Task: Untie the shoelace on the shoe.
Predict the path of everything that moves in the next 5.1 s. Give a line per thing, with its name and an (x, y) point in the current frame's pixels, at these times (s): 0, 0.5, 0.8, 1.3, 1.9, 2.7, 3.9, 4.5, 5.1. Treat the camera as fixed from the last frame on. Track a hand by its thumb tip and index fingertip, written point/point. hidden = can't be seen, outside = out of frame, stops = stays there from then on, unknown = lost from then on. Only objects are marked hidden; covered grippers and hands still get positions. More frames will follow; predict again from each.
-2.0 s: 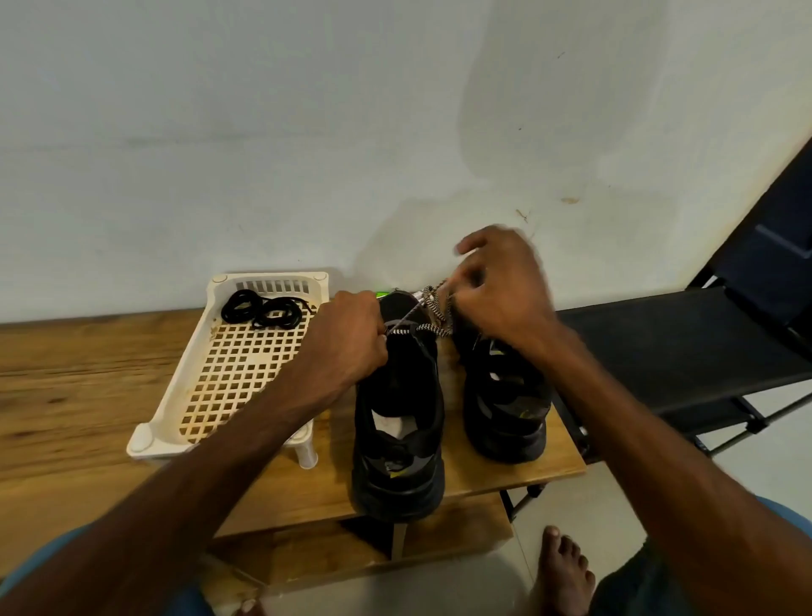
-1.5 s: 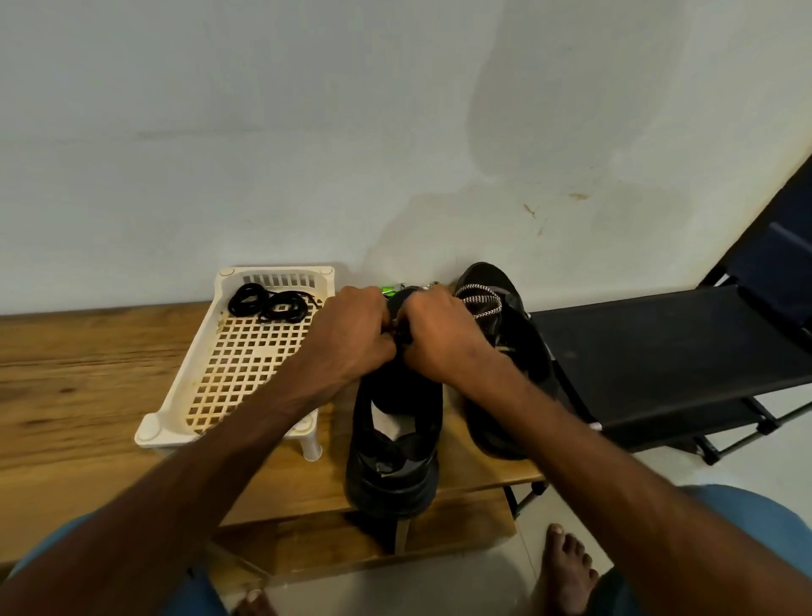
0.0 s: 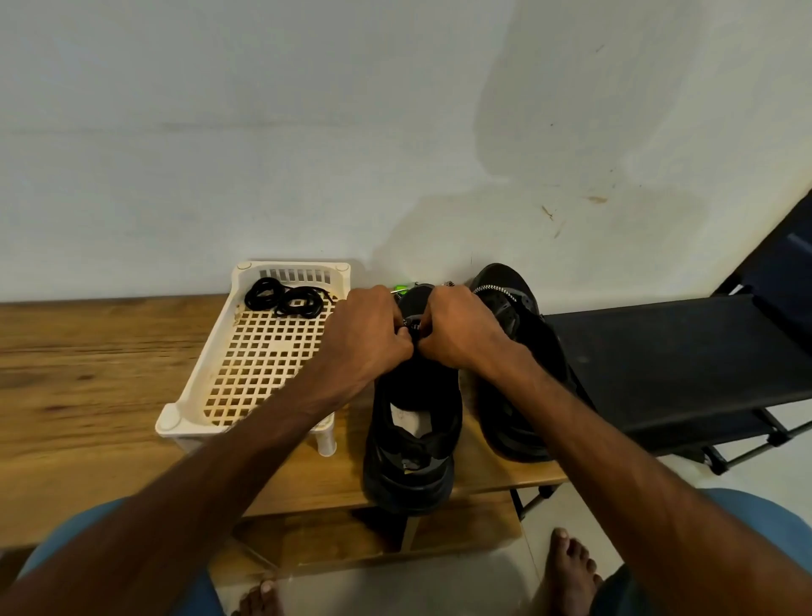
black-and-white striped shoelace: (414, 326) (456, 326) (426, 325) (452, 314) (455, 338) (467, 317) (461, 340) (462, 337) (461, 362)
left hand: (408, 325)/(402, 321) (394, 331)/(388, 323) (406, 331)/(391, 316) (387, 333)/(388, 322) (397, 338)/(398, 324) (400, 337)/(402, 322) (389, 343)/(386, 328) (386, 346)/(380, 326) (395, 344)/(387, 327)
right hand: (425, 336)/(428, 330) (483, 254)/(483, 248) (435, 329)/(430, 311) (457, 286)/(454, 283) (463, 311)/(453, 272) (504, 245)/(499, 242) (469, 295)/(466, 296) (456, 277)/(450, 277) (462, 330)/(453, 326)

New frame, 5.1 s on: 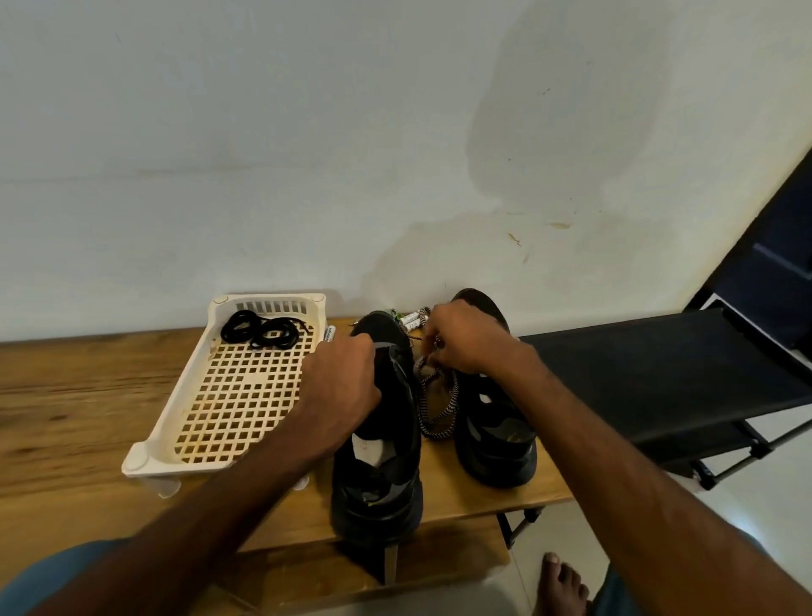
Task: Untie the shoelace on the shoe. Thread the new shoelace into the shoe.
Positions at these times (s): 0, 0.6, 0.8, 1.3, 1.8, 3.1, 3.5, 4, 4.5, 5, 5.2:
black sneaker: (491, 391) (491, 391) (491, 391) (491, 391) (491, 391) (491, 391) (487, 390) (485, 412) stops
black-and-white striped shoelace: (435, 387) (440, 411) (433, 359) (405, 249) (409, 309) stops
black-and-white striped shoelace: (448, 317) (448, 317) (448, 317) (448, 317) (440, 317) (432, 331) (429, 342) (429, 342) hidden hidden hidden
black shoelace: (277, 333) (277, 333) (277, 333) (277, 333) (277, 333) (277, 333) (277, 333) (277, 333) (287, 330) (294, 333) (294, 339)
left hand: (367, 373)/(359, 356) (371, 371)/(360, 357) (367, 374)/(360, 363) (373, 375)/(366, 358) (369, 376)/(364, 358) (370, 371)/(362, 370) (373, 391)/(354, 378) (386, 371)/(364, 384) (283, 346)/(275, 333) (287, 341)/(274, 333) (289, 349)/(277, 344)
right hand: (433, 357)/(425, 353) (422, 359)/(418, 360) (433, 332)/(422, 330) (412, 216)/(406, 213) (454, 303)/(453, 292) (444, 332)/(438, 322) (462, 385)/(487, 370) (452, 403)/(482, 388) (396, 355)/(401, 349) (383, 352)/(381, 346) (389, 357)/(388, 353)

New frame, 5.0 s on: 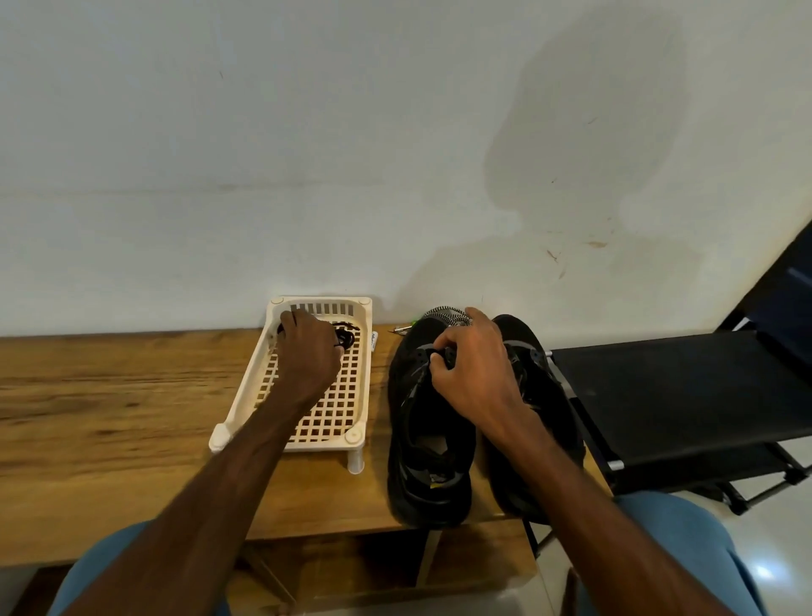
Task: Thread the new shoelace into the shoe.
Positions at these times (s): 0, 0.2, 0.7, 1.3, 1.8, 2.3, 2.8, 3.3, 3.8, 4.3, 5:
black shoelace: (341, 337) (341, 342) (394, 325) (493, 338) (503, 399) (505, 436) (508, 454) (507, 430) (484, 310) (509, 398) (510, 409)
left hand: (337, 344)/(325, 336) (339, 351)/(327, 346) (390, 320)/(390, 323) (468, 332)/(479, 340) (414, 309)/(423, 329) (460, 335)/(473, 318) (497, 348)/(508, 367) (530, 342)/(536, 356) (381, 286)/(401, 280) (517, 383)/(513, 393) (521, 362)/(497, 313)
right hand: (433, 356)/(431, 350) (439, 362)/(438, 358) (450, 349)/(448, 335) (516, 324)/(506, 325) (623, 313)/(618, 318) (593, 331)/(559, 302) (575, 323)/(543, 307) (559, 312)/(552, 356) (573, 302)/(543, 291) (587, 296)/(595, 290) (590, 304)/(599, 298)

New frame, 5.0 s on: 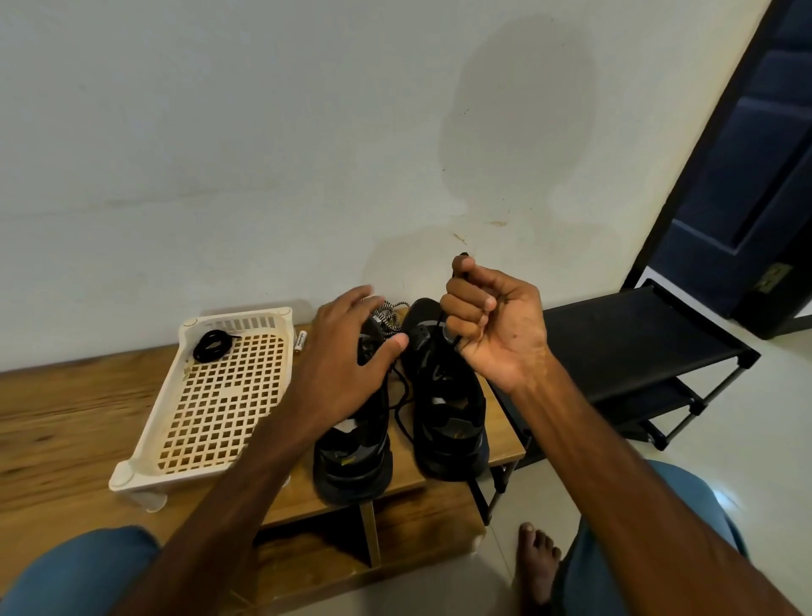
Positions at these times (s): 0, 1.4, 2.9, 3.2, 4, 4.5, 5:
black shoelace: (406, 381) (411, 260) (310, 361) (317, 358) (336, 350) (397, 344) (391, 370)
left hand: (408, 336)/(388, 295) (306, 265)/(309, 294) (252, 278)/(263, 281) (276, 287)/(293, 288) (310, 283)/(336, 301) (409, 280)/(394, 296) (414, 270)/(421, 277)
right hand: (461, 277)/(461, 270) (520, 245)/(508, 265) (399, 386)/(390, 375) (400, 387)/(397, 370) (395, 368)/(394, 356) (425, 291)/(422, 296) (441, 297)/(441, 297)

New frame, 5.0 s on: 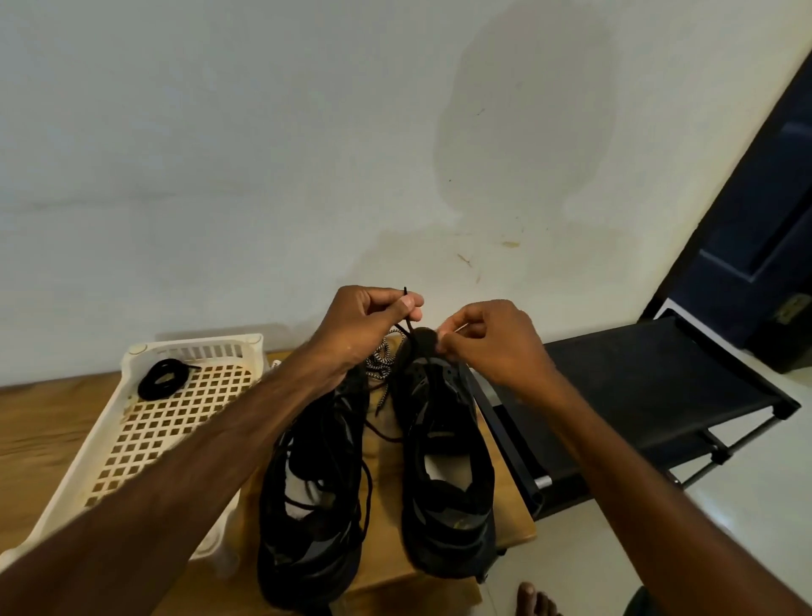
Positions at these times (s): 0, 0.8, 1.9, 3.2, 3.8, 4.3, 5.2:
black sneaker: (441, 453) (444, 464) (439, 470) (431, 471) stops
black shoelace: (376, 425) (370, 476) (368, 491) (435, 387) (431, 397) (432, 399) (424, 387)
left hand: (410, 301)/(418, 310) (433, 377)/(437, 371) (434, 378)/(426, 371) (424, 389)/(435, 386) (414, 388)/(424, 381) (425, 383)/(426, 374) (409, 380)/(410, 379)
right hand: (442, 336)/(441, 336) (447, 378)/(435, 369) (449, 377)/(443, 374) (439, 385)/(441, 376) (445, 399)/(432, 397) (429, 410)/(432, 391) (440, 396)/(426, 372)

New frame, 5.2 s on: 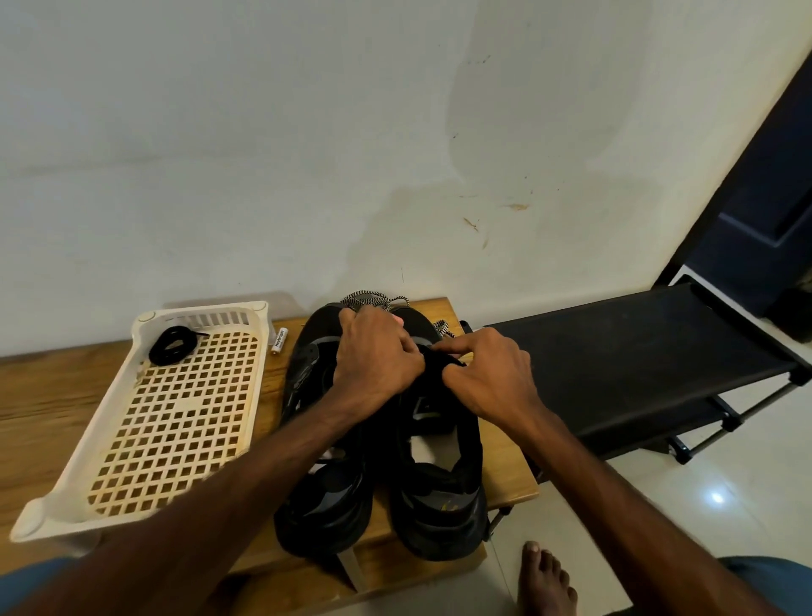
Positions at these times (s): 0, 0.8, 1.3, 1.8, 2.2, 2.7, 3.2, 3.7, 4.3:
black shoelace: (428, 352) (429, 351) (427, 354) (430, 355) (430, 344) (448, 310) (407, 316) (452, 339) (461, 264)
left hand: (412, 344)/(414, 344) (419, 351)/(420, 347) (418, 349)/(419, 352) (412, 345)/(417, 344) (418, 346)/(418, 339) (419, 352)/(418, 343) (396, 274)/(392, 274) (417, 319)/(416, 306) (402, 369)/(411, 344)
right hand: (443, 360)/(430, 337) (451, 366)/(431, 336) (444, 373)/(429, 341) (429, 363)/(433, 340) (445, 336)/(430, 339) (488, 253)/(475, 255) (437, 330)/(440, 336) (464, 294)/(472, 284) (514, 204)/(497, 209)

